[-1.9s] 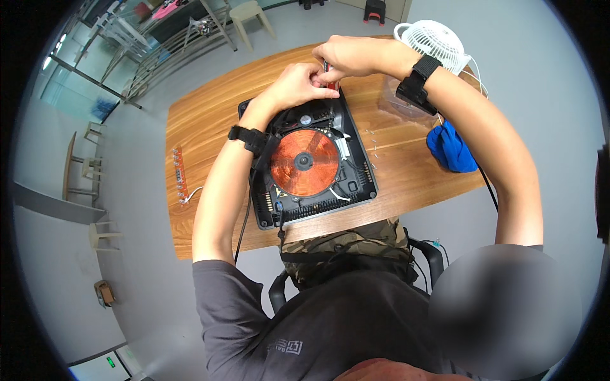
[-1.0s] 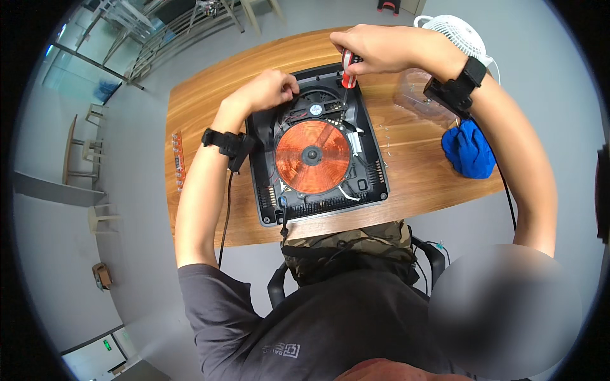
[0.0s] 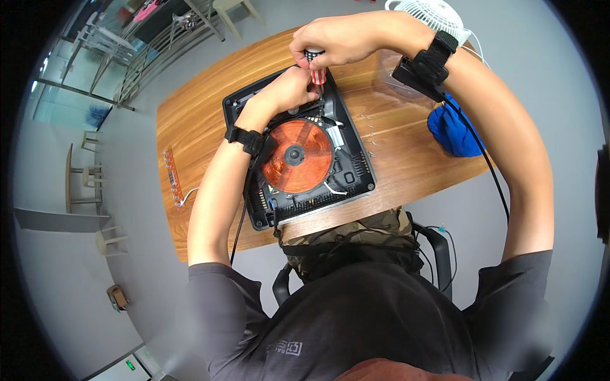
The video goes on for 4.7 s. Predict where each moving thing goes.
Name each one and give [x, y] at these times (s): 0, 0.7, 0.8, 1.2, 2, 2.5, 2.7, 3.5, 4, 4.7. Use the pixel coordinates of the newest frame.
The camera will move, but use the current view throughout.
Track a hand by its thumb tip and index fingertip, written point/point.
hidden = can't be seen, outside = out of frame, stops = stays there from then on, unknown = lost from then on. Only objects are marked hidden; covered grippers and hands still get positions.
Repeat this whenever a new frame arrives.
screwdriver with stars-and-stripes handle: [317, 74] [321, 74] [321, 75] [351, 64] [426, 103] [422, 104] [422, 105] [374, 60] [321, 63] [323, 64]
left hand: [314, 98]/[318, 86] [318, 100]/[313, 92] [319, 99]/[314, 92] [320, 91]/[316, 87] [356, 108]/[356, 102] [358, 114]/[363, 109] [358, 117]/[362, 112] [316, 89]/[317, 83] [310, 94]/[308, 87] [317, 91]/[312, 89]
right hand: [312, 66]/[309, 62] [319, 66]/[313, 62] [320, 65]/[315, 61] [348, 52]/[344, 47] [427, 95]/[425, 91] [419, 95]/[418, 90] [417, 94]/[417, 90] [374, 52]/[375, 44] [321, 50]/[317, 41] [317, 54]/[317, 43]

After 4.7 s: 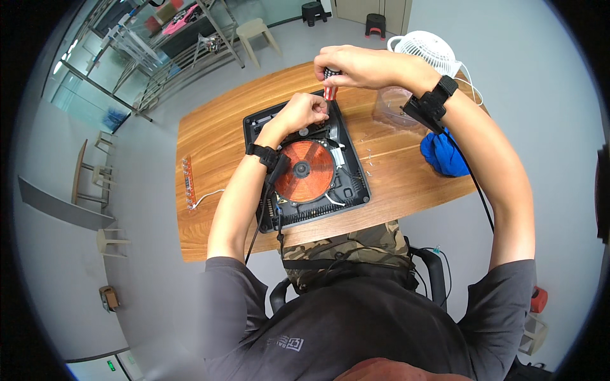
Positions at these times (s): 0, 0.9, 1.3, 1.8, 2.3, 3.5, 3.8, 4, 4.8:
screwdriver with stars-and-stripes handle: [330, 92] [326, 98] [325, 98] [322, 101] [324, 101] [320, 94] stops
left hand: [325, 117]/[320, 116] [327, 123]/[325, 121] [325, 122]/[325, 121] [323, 124]/[323, 122] [324, 125]/[325, 120] [329, 105]/[320, 102] [329, 105]/[323, 99] [331, 105]/[327, 95] [325, 106]/[318, 101]
right hand: [325, 84]/[326, 75] [311, 90]/[316, 79] [311, 90]/[315, 79] [316, 91]/[310, 79] [319, 94]/[316, 79] [309, 90]/[313, 73] [299, 95]/[321, 80] [308, 91]/[326, 78] [312, 95]/[322, 79]

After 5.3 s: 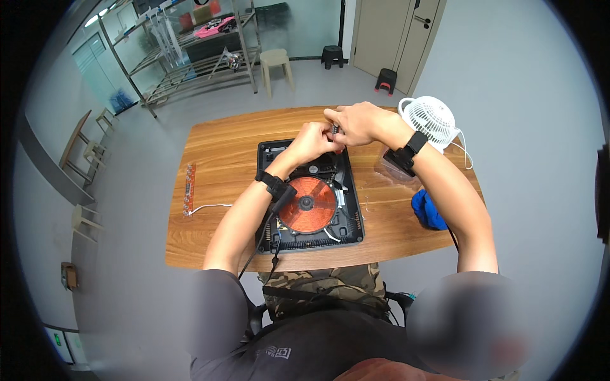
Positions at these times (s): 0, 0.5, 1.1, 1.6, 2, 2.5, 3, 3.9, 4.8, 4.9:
screwdriver with stars-and-stripes handle: [335, 134] [340, 134] [341, 139] [337, 142] [342, 138] [338, 143] [335, 142] [339, 140] [348, 144] [346, 141]
left hand: [339, 146]/[332, 141] [342, 146]/[341, 134] [347, 145]/[344, 131] [339, 146]/[338, 138] [344, 147]/[342, 138] [343, 153]/[337, 144] [345, 152]/[343, 145] [341, 150]/[338, 139] [318, 170]/[318, 159] [320, 172]/[319, 160]
right hand: [328, 134]/[337, 120] [334, 133]/[346, 125] [339, 139]/[339, 122] [330, 137]/[343, 128] [336, 130]/[355, 127] [328, 134]/[343, 128] [337, 139]/[338, 134] [337, 136]/[347, 129] [342, 136]/[348, 123] [343, 132]/[349, 119]

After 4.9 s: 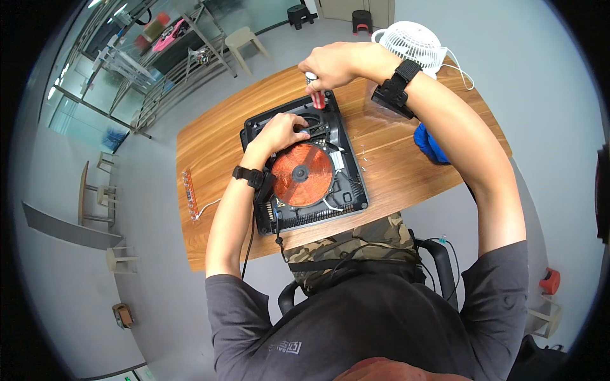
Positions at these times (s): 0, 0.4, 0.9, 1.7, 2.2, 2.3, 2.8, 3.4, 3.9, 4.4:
screwdriver with stars-and-stripes handle: [317, 98] [320, 92] [330, 91] [403, 111] [386, 102] [365, 92] [263, 103] [256, 105] [261, 114] [265, 115]
left hand: [307, 137]/[304, 125] [310, 138]/[310, 124] [306, 137]/[304, 125] [359, 147]/[360, 142] [350, 127]/[346, 122] [330, 117]/[329, 113] [273, 129]/[272, 127] [275, 133]/[268, 133] [275, 138]/[270, 136] [278, 140]/[273, 138]
right hand: [309, 91]/[314, 75] [313, 82]/[320, 65] [324, 81]/[331, 64] [401, 101]/[409, 88] [381, 92]/[392, 78] [361, 79]/[374, 65] [253, 94]/[266, 73] [246, 98]/[258, 78] [245, 111]/[253, 91] [248, 113]/[256, 93]

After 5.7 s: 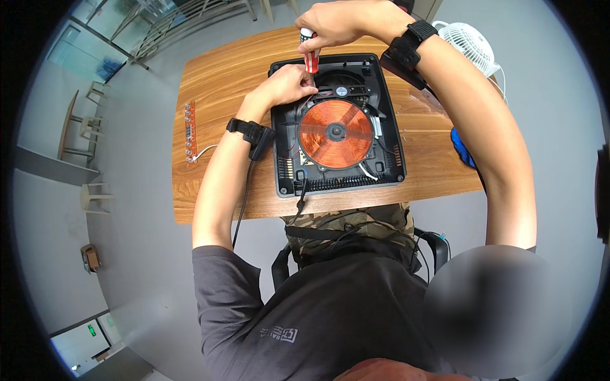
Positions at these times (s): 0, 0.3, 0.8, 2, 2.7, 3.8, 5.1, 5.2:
left hand: [315, 93]/[306, 90] [314, 93]/[307, 89] [314, 80]/[313, 67] [309, 70]/[309, 68] [303, 71]/[301, 64] [306, 69]/[301, 60] [311, 70]/[311, 64] [312, 69]/[311, 63]
right hand: [303, 51]/[319, 40] [304, 53]/[323, 42] [291, 57]/[319, 42] [300, 55]/[304, 40] [289, 55]/[305, 46] [288, 56]/[308, 47] [295, 54]/[309, 48] [294, 55]/[309, 47]

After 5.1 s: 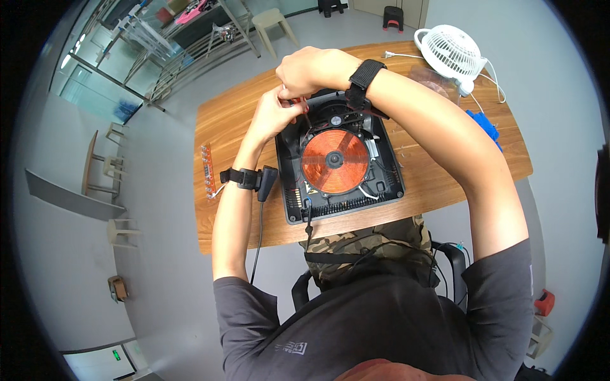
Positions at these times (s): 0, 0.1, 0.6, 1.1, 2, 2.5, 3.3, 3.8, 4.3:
screwdriver with stars-and-stripes handle: [301, 104] [301, 104] [299, 101] [299, 100] [301, 100] [304, 104] [297, 105] [344, 83] [399, 96]
left hand: [305, 105]/[304, 99] [305, 104]/[304, 99] [304, 103]/[304, 97] [303, 104]/[296, 91] [310, 101]/[300, 94] [308, 102]/[301, 95] [306, 115]/[300, 105] [323, 124]/[317, 120] [322, 126]/[316, 121]
right hand: [286, 94]/[299, 85] [285, 94]/[299, 85] [284, 97]/[300, 88] [290, 98]/[293, 81] [292, 95]/[301, 80] [292, 101]/[308, 83] [284, 102]/[291, 83] [333, 74]/[345, 59] [397, 83]/[412, 73]

